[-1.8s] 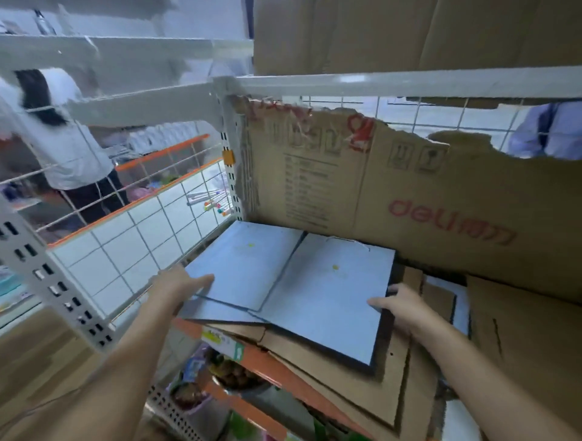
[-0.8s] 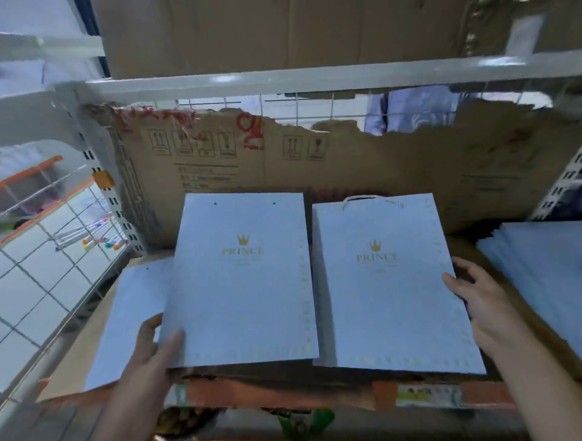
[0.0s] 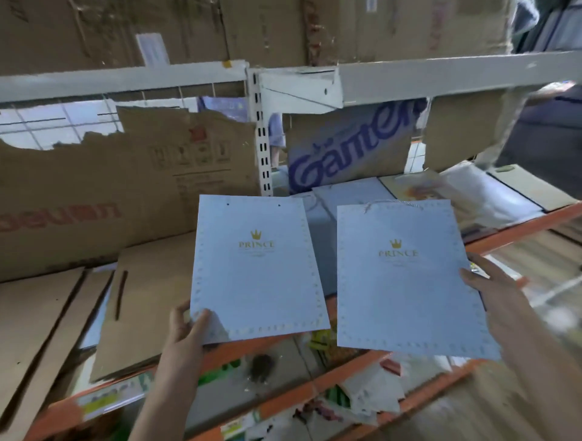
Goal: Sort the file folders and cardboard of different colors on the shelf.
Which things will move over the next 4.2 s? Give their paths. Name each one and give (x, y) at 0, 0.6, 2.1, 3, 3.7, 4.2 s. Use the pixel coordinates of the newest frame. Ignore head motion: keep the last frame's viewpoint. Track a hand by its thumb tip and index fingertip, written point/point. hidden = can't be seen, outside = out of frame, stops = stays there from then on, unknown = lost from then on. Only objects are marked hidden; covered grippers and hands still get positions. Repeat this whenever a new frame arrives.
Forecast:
light blue paper bag without handles: (257, 267) (290, 240) (306, 247) stops
light blue paper bag with handles: (407, 277) (395, 222) (360, 225) stops
brown paper bag: (32, 327) (32, 327) (32, 327) (32, 327) outside outside
left hand: (208, 305)/(205, 300) (256, 267)/(245, 266) (134, 383)/(123, 391) outside outside outside
right hand: (458, 274)/(454, 255) (420, 209)/(422, 196) (240, 282)/(226, 272) outside/(29, 338) outside/(52, 317) (6, 330)/(31, 304)

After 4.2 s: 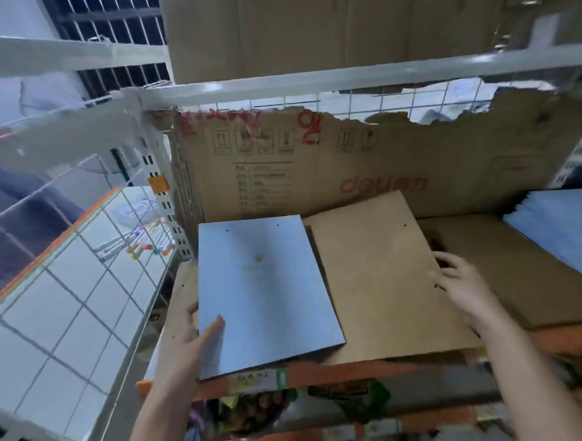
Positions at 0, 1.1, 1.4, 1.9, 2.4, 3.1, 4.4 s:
light blue paper bag without handles: (264, 291) (421, 258) (464, 247) outside outside stops
brown paper bag: (387, 277) outside stops
brown paper bag: (184, 296) (184, 296) (184, 296) (184, 296) (184, 296) (184, 296) (214, 305)
brown paper bag: (407, 265) (407, 265) (407, 265) (407, 265) (407, 265) (407, 265) (363, 298)
left hand: (223, 315)/(213, 296) (375, 270)/(363, 253) (418, 255)/(404, 241) (560, 238)/(544, 225) outside/(567, 236) (496, 247)/(474, 234) (212, 334)/(199, 340)
right hand: (427, 268)/(426, 251) (561, 254)/(551, 254) (568, 238)/(568, 232) outside outside outside/(569, 201) (407, 297)/(401, 276)

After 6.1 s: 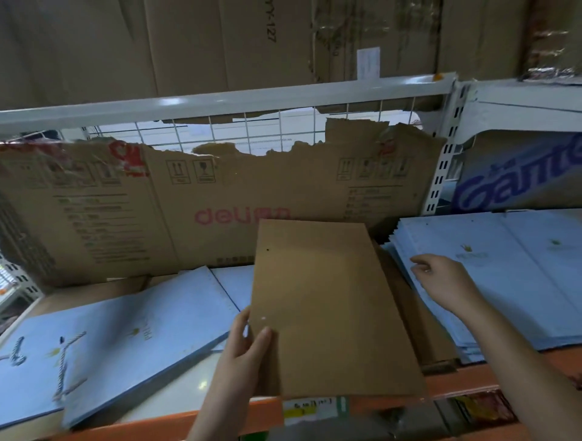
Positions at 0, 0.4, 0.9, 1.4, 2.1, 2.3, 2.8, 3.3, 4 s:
brown paper bag: (327, 307) (364, 308) (345, 307) stops
light blue paper bag with handles: (150, 338) (150, 338) (150, 338) (128, 330) (78, 402) (82, 402) (130, 358) (306, 308) (511, 280)
light blue paper bag without handles: (236, 286) (236, 286) (236, 286) (236, 286) (203, 311) (211, 308) (219, 285) (446, 233) outside
left hand: (270, 322)/(265, 301) (304, 320)/(288, 307) (161, 361)/(169, 356) (134, 357)/(148, 348) (27, 435)/(37, 411) (22, 433)/(35, 414) (64, 376)/(84, 360) (237, 307)/(253, 293) (433, 247)/(431, 260)
right hand: (418, 266)/(411, 256) (396, 272)/(387, 260) (236, 331)/(239, 326) (251, 334)/(252, 319) (230, 308)/(248, 285) (224, 315)/(259, 281) (258, 253)/(269, 261) (529, 249)/(516, 259) outside

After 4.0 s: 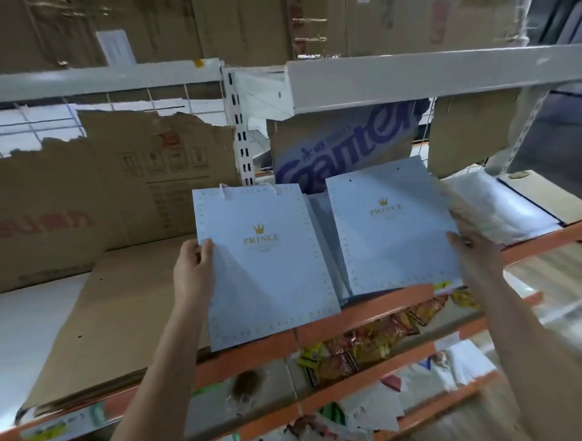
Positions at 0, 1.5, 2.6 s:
light blue paper bag with handles: (264, 262) (279, 285) hidden
left hand: (205, 238)/(209, 250) outside outside
right hand: (446, 230)/(448, 236) (90, 405)/(86, 388) outside

